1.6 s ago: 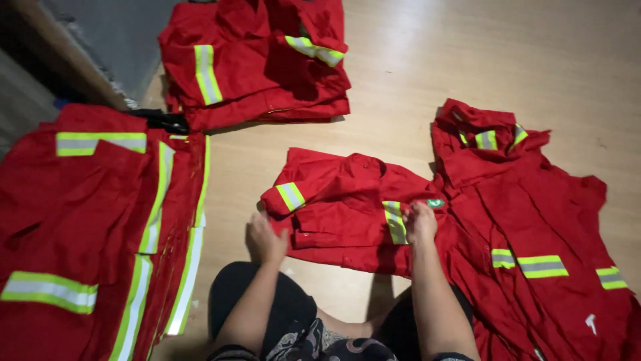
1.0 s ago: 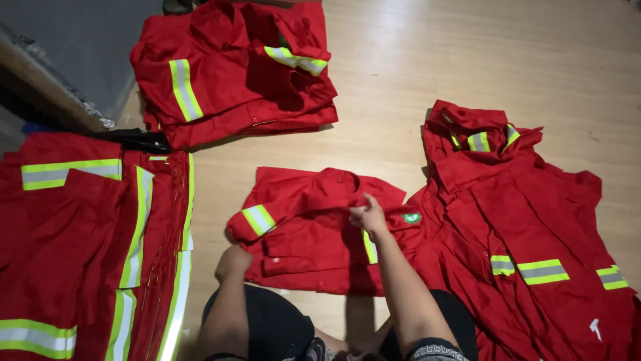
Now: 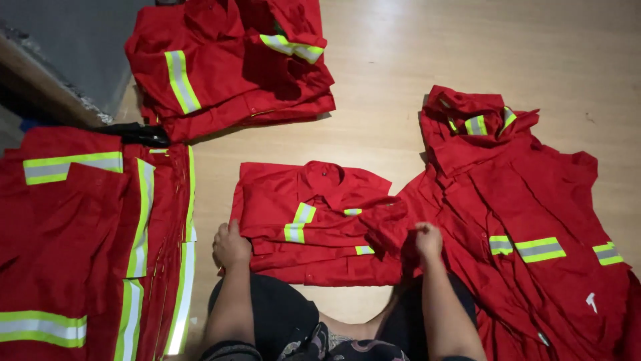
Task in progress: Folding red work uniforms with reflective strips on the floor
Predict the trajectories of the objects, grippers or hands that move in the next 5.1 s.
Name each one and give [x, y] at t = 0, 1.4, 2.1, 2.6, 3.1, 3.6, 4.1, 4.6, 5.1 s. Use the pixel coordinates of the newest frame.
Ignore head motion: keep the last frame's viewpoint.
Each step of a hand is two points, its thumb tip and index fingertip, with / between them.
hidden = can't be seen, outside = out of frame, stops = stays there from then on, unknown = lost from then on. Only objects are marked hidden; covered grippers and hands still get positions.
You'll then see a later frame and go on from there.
red work jacket with reflective strips: [320, 226] [326, 223] [319, 226] [317, 225] [317, 221] [313, 226] [317, 225] [309, 218] [165, 197]
left hand: [238, 235]/[236, 222] [237, 237]/[236, 211] [261, 240]/[266, 223] [278, 233]/[260, 221] [301, 240]/[273, 212] [288, 230]/[270, 214] [254, 235]/[225, 234] [251, 226]/[245, 220] [96, 261]/[90, 257]
right hand: [415, 225]/[414, 222] [402, 200]/[415, 210] [387, 232]/[395, 226] [412, 212]/[405, 209] [344, 236]/[353, 212] [385, 216]/[402, 212] [371, 244]/[392, 243] [363, 228]/[368, 217] [252, 156]/[242, 142]

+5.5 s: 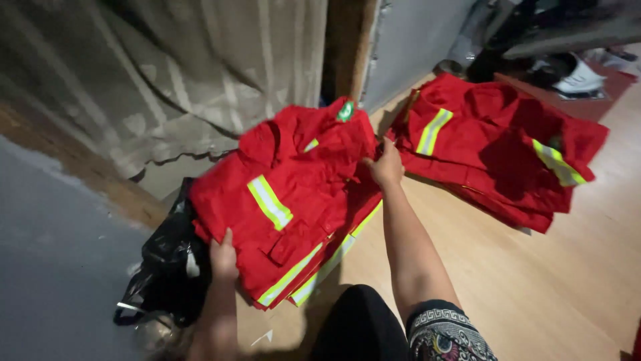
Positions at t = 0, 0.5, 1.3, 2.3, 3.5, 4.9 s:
red work jacket with reflective strips: [290, 191] [287, 188] [275, 170] [281, 162] [316, 198] [316, 198]
left hand: [229, 225]/[222, 224] [238, 262]/[216, 261] [265, 218]/[240, 200] [267, 214]/[242, 204] [279, 265]/[263, 239] outside
right hand: [367, 159]/[383, 139] [378, 177]/[395, 166] [316, 156]/[329, 132] [304, 155]/[317, 140] [451, 310]/[451, 309] outside

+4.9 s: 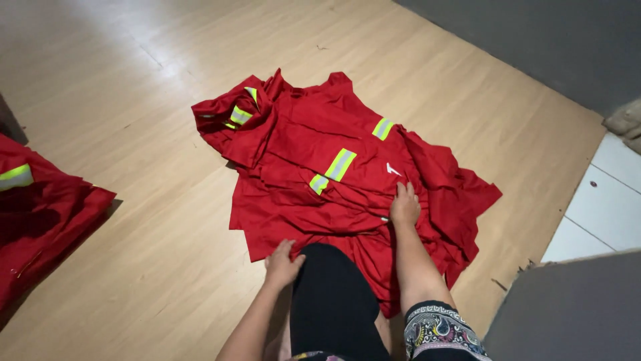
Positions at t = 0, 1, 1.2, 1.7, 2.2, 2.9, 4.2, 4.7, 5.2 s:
red work jacket with reflective strips: [325, 175] [258, 201] [225, 225] [176, 280] [168, 295] [167, 281] [163, 296] [164, 297] [173, 300]
left hand: [303, 255]/[294, 241] [178, 289]/[186, 290] [107, 341]/[114, 336] [192, 338]/[174, 343] outside/[162, 358] [184, 344]/[181, 338] outside/[153, 350] outside/[150, 356] outside
right hand: [400, 195]/[398, 184] [231, 295]/[217, 271] [245, 295]/[234, 283] outside [227, 359]/[219, 354] [224, 330]/[203, 309] [230, 251]/[226, 243] [223, 257]/[213, 255] [243, 311]/[237, 311]

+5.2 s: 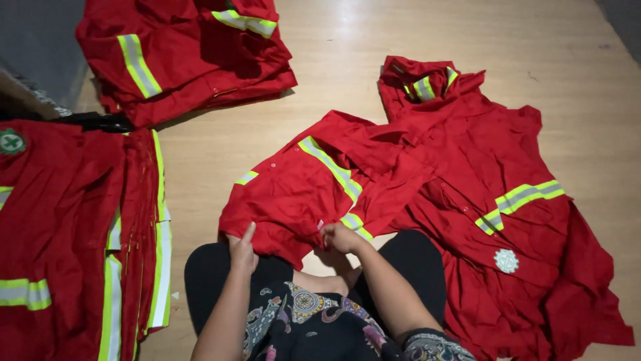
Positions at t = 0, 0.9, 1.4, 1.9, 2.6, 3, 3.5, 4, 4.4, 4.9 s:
red work jacket with reflective strips: [311, 191] [298, 190] [293, 190] [291, 193] [296, 193] [295, 192] stops
left hand: [256, 218]/[231, 212] [307, 240]/[301, 216] [283, 224]/[286, 219] [300, 243]/[308, 231] [312, 226]/[314, 217] [331, 230]/[330, 230] [322, 229]/[318, 225] [312, 237]/[305, 233] [314, 236]/[311, 230] [306, 240]/[306, 235]
right hand: [327, 239]/[321, 236] [290, 280]/[292, 280] [320, 219]/[319, 210] [328, 218]/[327, 206] [335, 217]/[344, 217] [333, 224]/[334, 225] [320, 230]/[320, 230] [316, 234]/[317, 236] [316, 234]/[318, 235] [310, 242]/[313, 246]

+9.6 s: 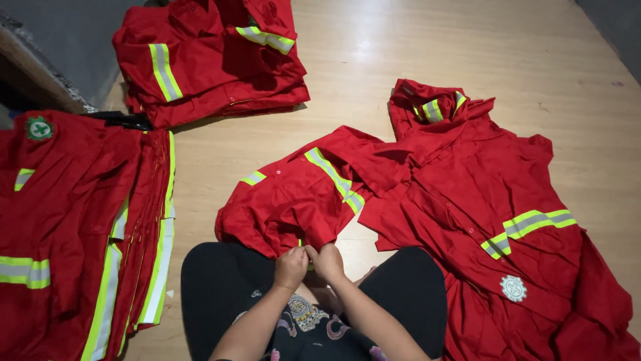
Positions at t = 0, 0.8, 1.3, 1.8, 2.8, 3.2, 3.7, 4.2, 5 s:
red work jacket with reflective strips: [301, 195] [301, 197] [301, 194] [307, 195] [299, 197] [304, 195] [304, 197] [315, 205] [340, 221]
left hand: [304, 251]/[304, 250] [317, 260]/[314, 256] [303, 248]/[302, 242] [287, 241]/[281, 247] [260, 215]/[240, 220] [256, 214]/[232, 209] [302, 240]/[304, 220] [259, 211]/[231, 218] [312, 231]/[283, 214]
right hand: [304, 248]/[316, 258] [310, 252]/[323, 258] [317, 240]/[318, 240] [387, 203]/[383, 206] [344, 212]/[341, 206] [444, 226]/[473, 231] [320, 245]/[325, 205] [366, 244]/[365, 223] [360, 215]/[360, 207]

